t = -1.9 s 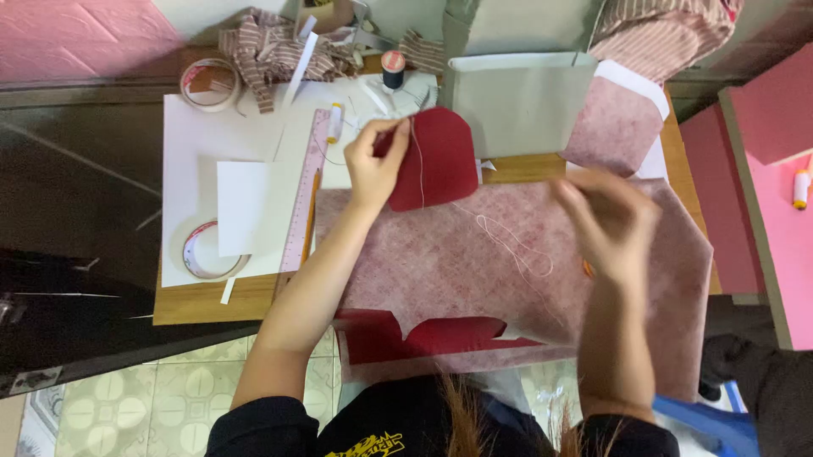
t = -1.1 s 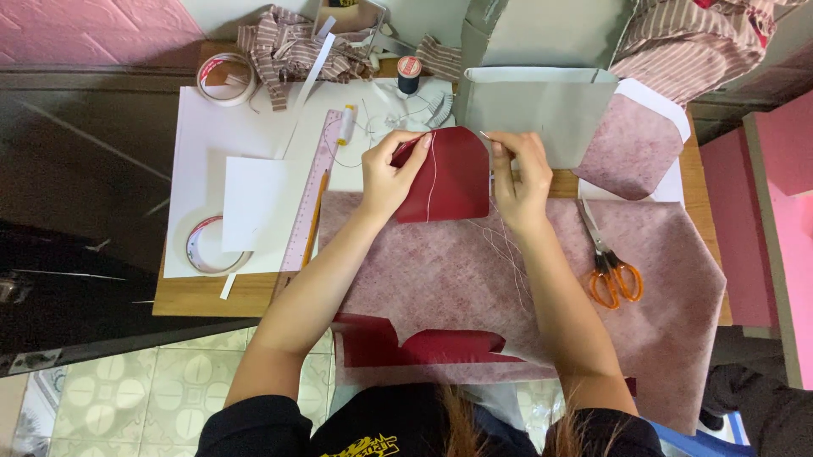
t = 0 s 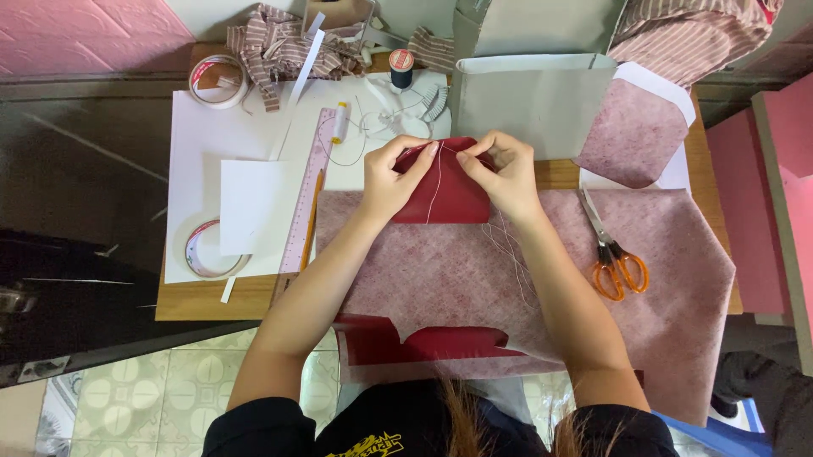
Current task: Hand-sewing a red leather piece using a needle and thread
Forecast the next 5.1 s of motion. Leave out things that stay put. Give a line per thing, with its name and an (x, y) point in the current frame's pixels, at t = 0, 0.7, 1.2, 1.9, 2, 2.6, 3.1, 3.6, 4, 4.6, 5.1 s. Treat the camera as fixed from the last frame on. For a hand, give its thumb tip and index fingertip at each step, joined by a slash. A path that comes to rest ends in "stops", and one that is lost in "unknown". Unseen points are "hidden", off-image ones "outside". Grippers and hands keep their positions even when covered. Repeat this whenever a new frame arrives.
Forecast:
red leather piece: (441, 183) (441, 181) (442, 176) (444, 171) stops
sewing needle with white thread: (452, 150) (450, 150) (455, 145) (460, 140) (459, 142) (468, 122) (477, 116) (507, 111) (520, 100) (525, 97) (484, 122)
left hand: (435, 146)/(436, 145) (431, 139)/(429, 154) (429, 138)/(432, 147) (430, 144)/(417, 167) (450, 150)/(435, 166) (430, 142)/(423, 161) (429, 135)/(435, 130) (429, 137)/(434, 130) (426, 139)/(435, 135) stops
right hand: (460, 154)/(466, 154) (459, 152)/(462, 150) (463, 149)/(468, 146) (467, 143)/(473, 142) (466, 146)/(470, 144) (478, 132)/(472, 137) (486, 124)/(479, 139) (510, 115)/(507, 114) (522, 109)/(517, 114) (522, 110)/(524, 116) (494, 125)/(491, 125)

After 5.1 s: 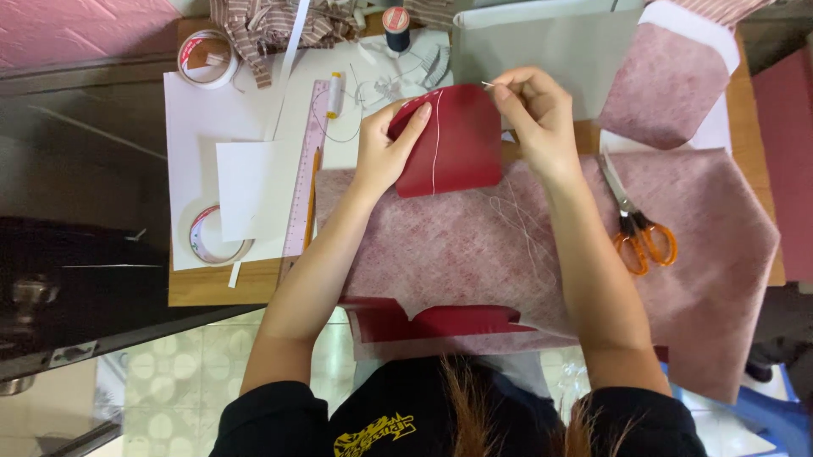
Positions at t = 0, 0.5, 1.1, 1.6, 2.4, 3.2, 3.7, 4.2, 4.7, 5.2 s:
sewing needle with white thread: (488, 85) (466, 99) (466, 98) (493, 79) (466, 96) (481, 86) (494, 77) (500, 77) (464, 101) (470, 95)
left hand: (425, 109)/(433, 107) (430, 112)/(437, 115) (433, 116)/(439, 120) (429, 113)/(434, 117) (427, 109)/(431, 114) (426, 114)/(430, 110) (426, 114)/(432, 113) (426, 114)/(430, 110) (430, 118)/(436, 112) (427, 119)/(434, 125)
right hand: (499, 87)/(496, 87) (475, 99)/(476, 107) (475, 97)/(478, 101) (504, 83)/(499, 90) (479, 99)/(482, 106) (494, 92)/(495, 96) (507, 82)/(504, 83) (508, 81)/(510, 87) (474, 101)/(475, 107) (481, 101)/(474, 103)

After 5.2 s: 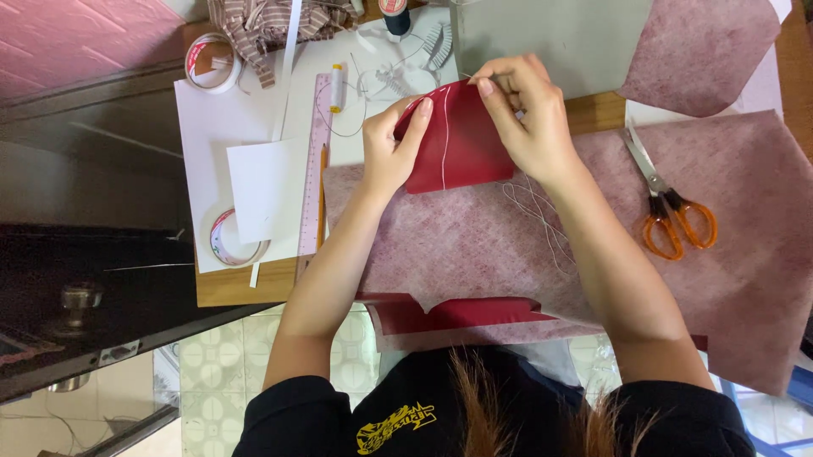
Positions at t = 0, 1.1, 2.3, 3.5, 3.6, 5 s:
sewing needle with white thread: (471, 77) (467, 93) (466, 88) (462, 94) stops
right hand: (483, 82)/(477, 85) (480, 101)/(490, 108) (473, 92)/(470, 89) (472, 101)/(472, 94) stops

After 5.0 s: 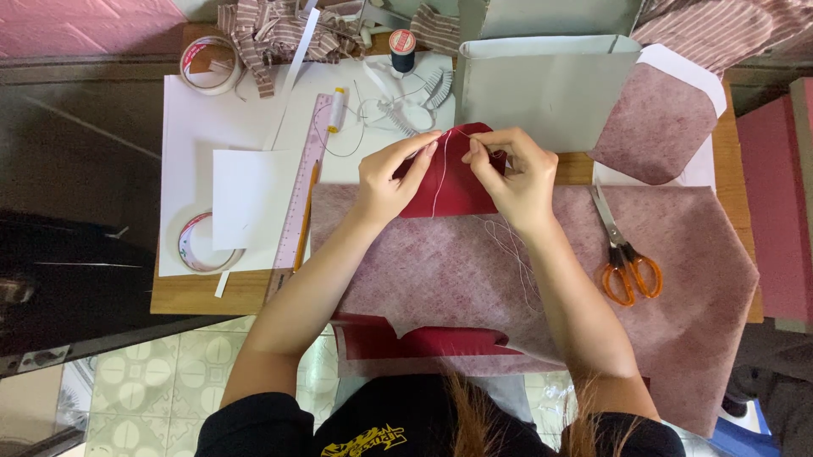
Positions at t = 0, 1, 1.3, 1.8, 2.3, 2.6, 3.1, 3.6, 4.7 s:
left hand: (434, 146)/(438, 138) (434, 146)/(444, 140) (432, 147)/(447, 144) (433, 152)/(451, 148) (436, 140)/(443, 131) (435, 136)/(442, 130) (424, 128)/(430, 123) (425, 128)/(429, 127) (427, 129)/(426, 140)
right hand: (473, 142)/(474, 136) (474, 139)/(468, 140) (474, 139)/(468, 140) (473, 138)/(469, 139) (468, 132)/(468, 132) (472, 130)/(474, 136) (490, 131)/(476, 120) (478, 128)/(477, 132) (470, 137)/(470, 136)

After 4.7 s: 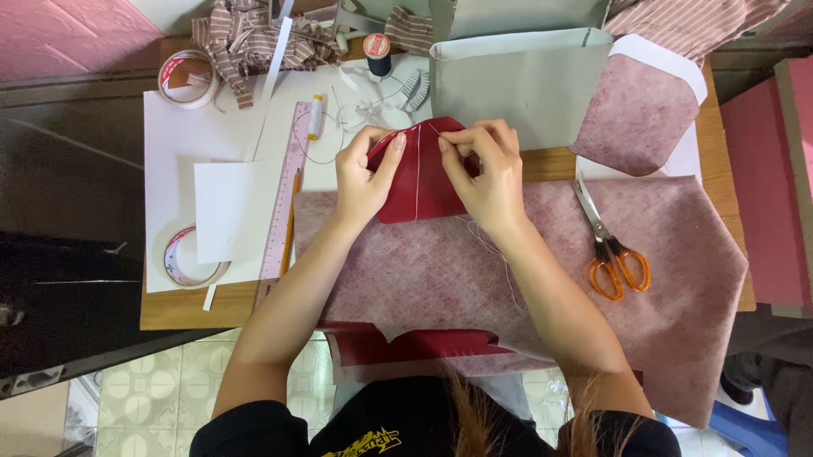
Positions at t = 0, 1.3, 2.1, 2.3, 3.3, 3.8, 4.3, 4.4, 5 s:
left hand: (402, 134)/(403, 144) (413, 152)/(416, 148) (413, 147)/(420, 139) (417, 150)/(424, 141) (398, 133)/(408, 120) (400, 136)/(409, 123) (406, 139)/(411, 129) (403, 138)/(412, 130) (409, 149)/(418, 144)
right hand: (446, 140)/(445, 139) (449, 142)/(448, 144) (448, 139)/(448, 142) (451, 140)/(448, 141) (438, 139)/(445, 144) (451, 142)/(439, 148) (443, 145)/(437, 157) (443, 146)/(437, 158) (522, 105)/(485, 113)

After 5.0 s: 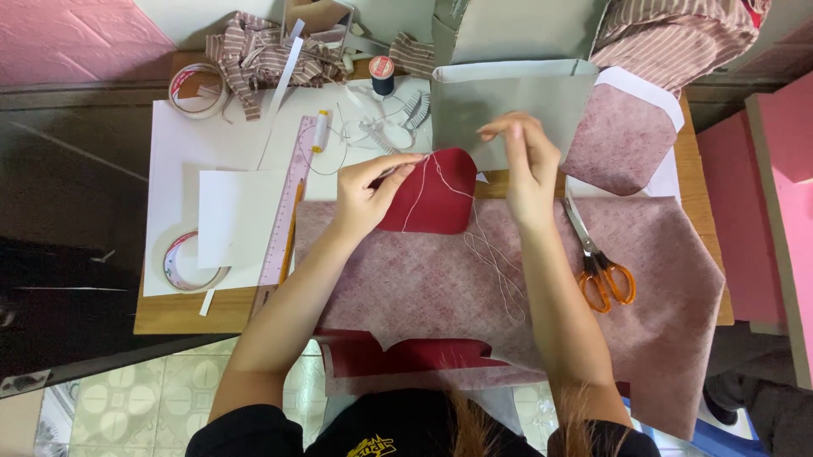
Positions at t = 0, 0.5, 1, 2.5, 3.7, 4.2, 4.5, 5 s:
red leather piece: (431, 193) (440, 211) stops
sewing needle with white thread: (432, 156) (445, 162) (446, 172) (504, 118) hidden hidden hidden hidden
left hand: (411, 163)/(420, 159) (428, 180)/(433, 170) (427, 181)/(435, 178) (423, 182)/(431, 176) (423, 182)/(428, 178) stops
right hand: (517, 126)/(483, 132) (454, 160)/(444, 165) (451, 166)/(447, 168) (501, 121)/(493, 124) (513, 123)/(507, 114) (485, 165)/(511, 167) (476, 162)/(520, 172) (508, 135)/(545, 155)

